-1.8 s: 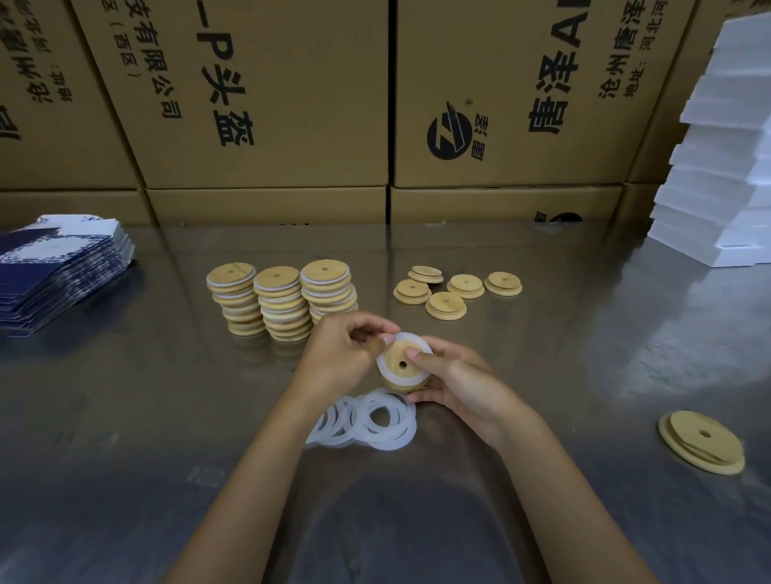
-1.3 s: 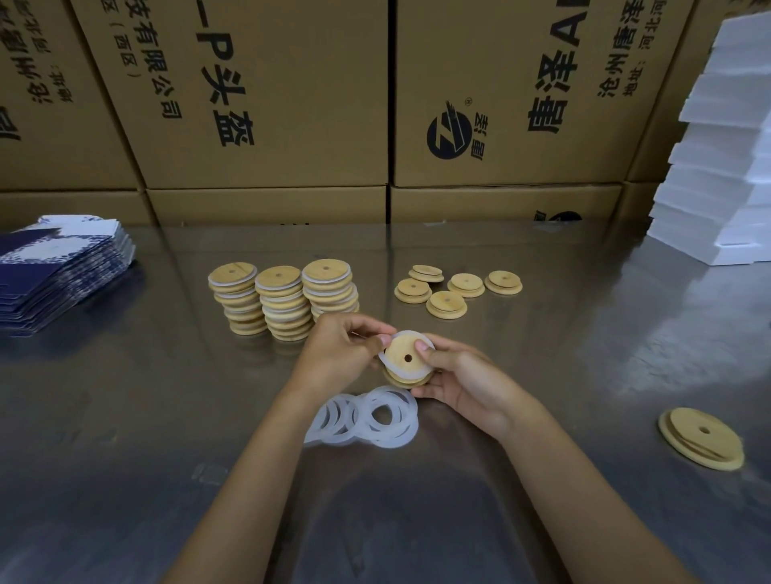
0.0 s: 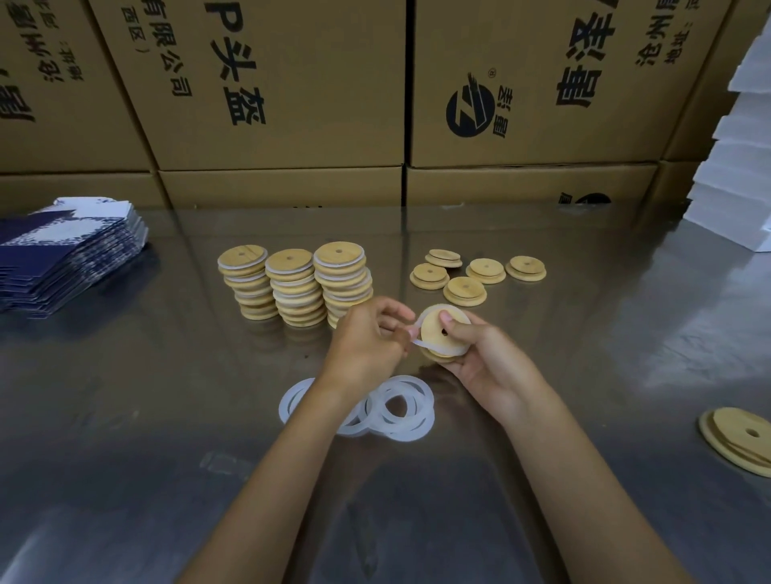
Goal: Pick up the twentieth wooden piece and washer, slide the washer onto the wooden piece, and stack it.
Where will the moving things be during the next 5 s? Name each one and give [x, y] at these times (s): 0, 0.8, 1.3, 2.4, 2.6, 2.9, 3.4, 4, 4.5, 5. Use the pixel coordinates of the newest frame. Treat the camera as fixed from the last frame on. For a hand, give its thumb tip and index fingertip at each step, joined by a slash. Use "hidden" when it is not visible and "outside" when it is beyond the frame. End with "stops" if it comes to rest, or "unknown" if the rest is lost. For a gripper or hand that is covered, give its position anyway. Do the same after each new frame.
round wooden lid with hole: [443, 332] [436, 330] [444, 325] [449, 326] [450, 325] [448, 324] [444, 325] [444, 323] [403, 288] [326, 255]
white silicone ring washer: [441, 330] [435, 331] [443, 328] [448, 328] [449, 328] [448, 326] [443, 326] [444, 324] [403, 290] [326, 256]
left hand: [414, 328]/[414, 320] [406, 321]/[412, 322] [414, 320]/[408, 311] [421, 333]/[423, 341] [424, 335]/[427, 342] [436, 341]/[434, 350] [419, 325]/[419, 334] [419, 327]/[421, 332] [425, 314]/[386, 261] [347, 270]/[300, 256]
right hand: [438, 322]/[424, 319] [434, 327]/[423, 315] [445, 318]/[430, 308] [449, 322]/[439, 316] [449, 321]/[442, 314] [444, 320]/[455, 319] [438, 327]/[436, 316] [440, 324]/[442, 316] [430, 308]/[425, 307] [441, 309]/[440, 308]

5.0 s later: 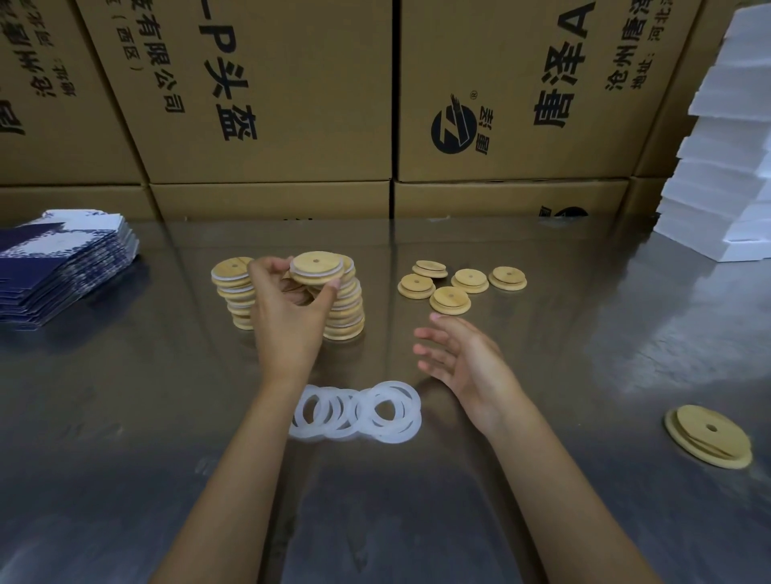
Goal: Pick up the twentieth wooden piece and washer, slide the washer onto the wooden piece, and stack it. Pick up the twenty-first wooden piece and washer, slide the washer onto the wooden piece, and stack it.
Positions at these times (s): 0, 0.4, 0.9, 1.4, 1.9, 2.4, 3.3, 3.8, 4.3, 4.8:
round wooden lid with hole: [317, 266] [324, 262] [328, 255] stops
white silicone ring washer: [317, 267] [324, 263] [328, 256] stops
round wooden lid with hole: [451, 300] [451, 300] [451, 300] [451, 300] [451, 300] [449, 312] [449, 330] [454, 330] [417, 344] [410, 354]
white silicone ring washer: [389, 411] [389, 411] [389, 411] [389, 411] [389, 411] [389, 411] [389, 411] [389, 411] [421, 350] [412, 348]
left hand: [337, 281]/[293, 268] [336, 281]/[316, 289] [334, 288]/[335, 282] [415, 359]/[418, 361] [421, 362]/[424, 358] [420, 361]/[424, 357] [411, 360]/[421, 360] [398, 388]/[403, 386] [409, 334]/[408, 329] [399, 327]/[401, 323]
right hand: [427, 317]/[426, 316] [429, 318]/[426, 317] [445, 322]/[446, 321] [435, 347]/[443, 324] [441, 322]/[469, 305] [450, 314]/[455, 310] [445, 326]/[453, 322] [450, 323]/[455, 325] [431, 314]/[403, 329] [405, 338]/[393, 339]

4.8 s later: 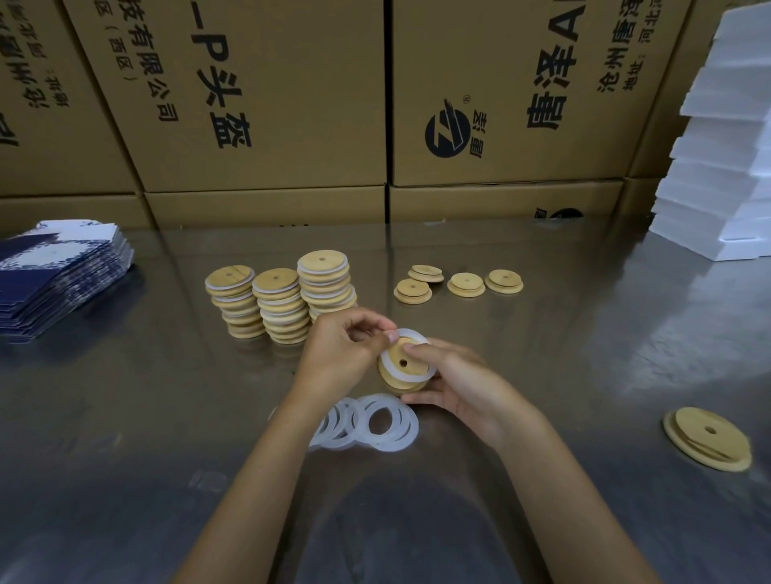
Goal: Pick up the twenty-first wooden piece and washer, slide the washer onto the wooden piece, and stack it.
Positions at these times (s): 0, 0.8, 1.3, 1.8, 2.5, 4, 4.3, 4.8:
round wooden lid with hole: [405, 362] [418, 347] [426, 336] [418, 338] [412, 352] [421, 346] [427, 343] [427, 339]
white silicone ring washer: [407, 355] [416, 340] [425, 331] [417, 334] [411, 353] [419, 347] [425, 345] [426, 340]
left hand: [395, 334]/[396, 329] [393, 344]/[398, 327] [398, 339]/[399, 319] [396, 332]/[397, 331] [389, 334]/[392, 335] [391, 331]/[392, 339] [397, 333]/[400, 339] [404, 340]/[402, 348]
right hand: [401, 345]/[388, 346] [420, 326]/[407, 331] [436, 319]/[416, 314] [418, 338]/[419, 330] [411, 349]/[410, 336] [417, 344]/[407, 330] [427, 341]/[414, 331] [423, 339]/[420, 329]

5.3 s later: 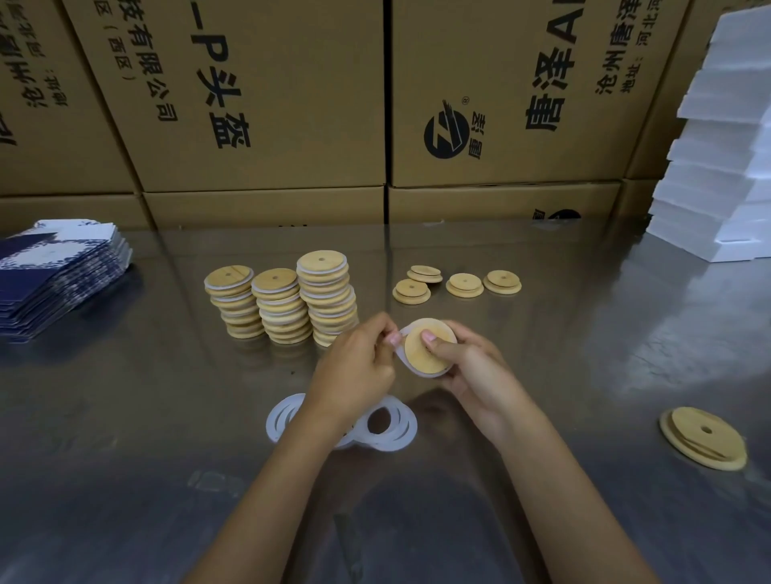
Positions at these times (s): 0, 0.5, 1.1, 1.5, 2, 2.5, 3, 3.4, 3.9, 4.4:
round wooden lid with hole: [430, 347] [437, 339] [441, 336] [433, 324] [425, 322] [420, 320] [417, 333] [413, 323] [399, 320] [358, 351]
white silicone ring washer: [426, 348] [434, 342] [440, 337] [433, 324] [425, 318] [421, 318] [419, 331] [413, 324] [399, 320] [358, 352]
left hand: [394, 333]/[397, 346] [409, 335]/[411, 355] [418, 354]/[425, 361] [416, 342]/[422, 353] [402, 319]/[398, 309] [390, 319]/[393, 316] [403, 322]/[409, 315] [413, 338]/[401, 299] [419, 340]/[388, 297] [380, 364]/[356, 348]
right hand: [423, 339]/[411, 333] [429, 330]/[419, 324] [436, 326]/[428, 320] [432, 323]/[440, 308] [418, 331]/[423, 313] [405, 336]/[411, 315] [404, 351]/[406, 344] [419, 330]/[414, 331] [412, 322]/[400, 337] [425, 322]/[412, 335]

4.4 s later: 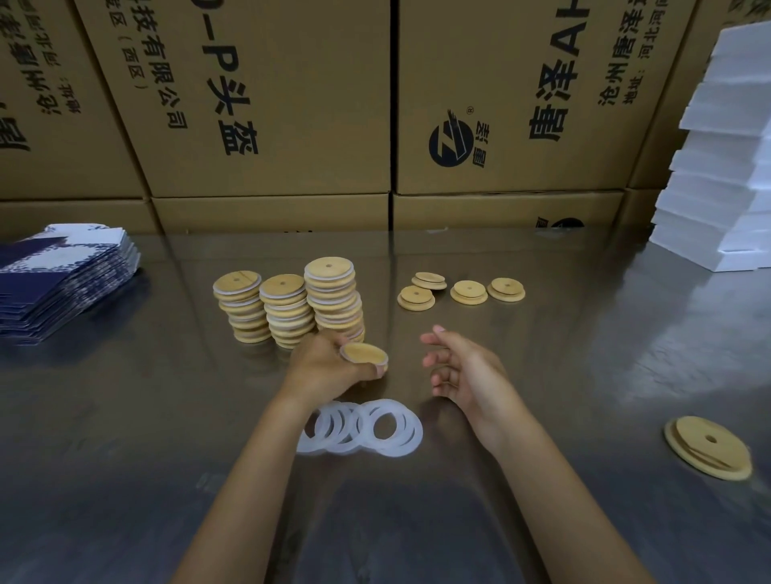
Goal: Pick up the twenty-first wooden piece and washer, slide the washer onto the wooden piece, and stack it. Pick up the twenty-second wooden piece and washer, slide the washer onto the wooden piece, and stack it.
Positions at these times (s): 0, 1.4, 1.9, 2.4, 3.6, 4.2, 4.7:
round wooden lid with hole: [364, 356] [350, 337] stops
white silicone ring washer: [364, 358] [350, 339] stops
round wooden lid with hole: [506, 289] [506, 289] [502, 289] [498, 316] [444, 343] [424, 346] [408, 364]
white silicone ring washer: [389, 427] [389, 427] [389, 427] [389, 427] [390, 428] [423, 370] [405, 351]
left hand: [385, 369]/[362, 353] [401, 361]/[404, 354] [398, 356]/[404, 356] [398, 357]/[404, 356] [391, 408]/[403, 401] [412, 360]/[408, 352] [392, 333]/[388, 328]
right hand: [430, 329]/[417, 341] [468, 326]/[469, 321] [496, 307]/[506, 286] [483, 319]/[497, 306] [442, 334]/[431, 338] [433, 335]/[411, 337] [404, 349]/[391, 340]

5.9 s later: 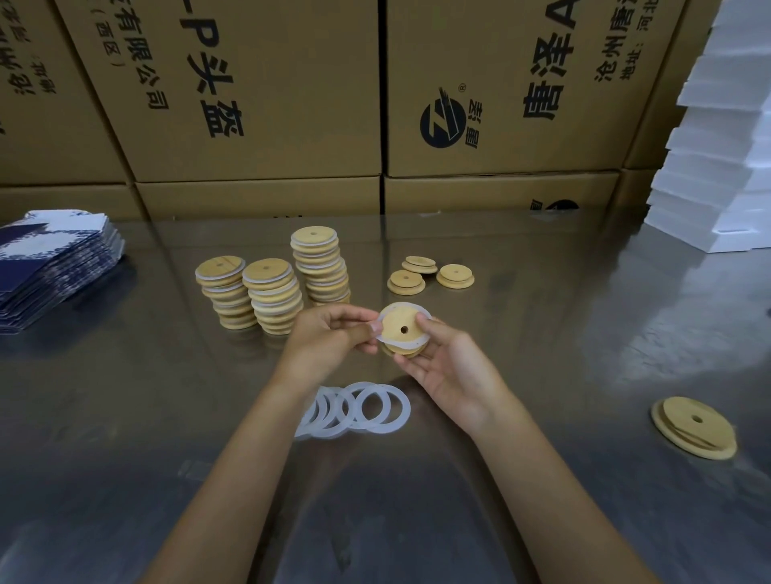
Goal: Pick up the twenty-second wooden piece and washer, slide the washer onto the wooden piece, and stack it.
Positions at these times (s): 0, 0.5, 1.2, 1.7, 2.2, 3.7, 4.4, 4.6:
round wooden lid with hole: [404, 330] [398, 326] [411, 330] [417, 325] [414, 339] [419, 328] [428, 323] [433, 324]
white silicone ring washer: [402, 326] [398, 326] [410, 330] [415, 325] [413, 340] [417, 330] [424, 325] [430, 328]
left hand: [380, 326]/[378, 318] [376, 321]/[377, 313] [390, 322]/[391, 323] [394, 325]/[392, 330] [384, 330]/[390, 328] [391, 328]/[388, 347] [398, 325]/[396, 343] [408, 328]/[405, 348]
right hand: [411, 317]/[396, 314] [399, 325]/[402, 319] [408, 323]/[399, 314] [414, 316]/[409, 309] [395, 329]/[397, 324] [409, 325]/[407, 313] [425, 320]/[414, 310] [428, 318]/[417, 309]

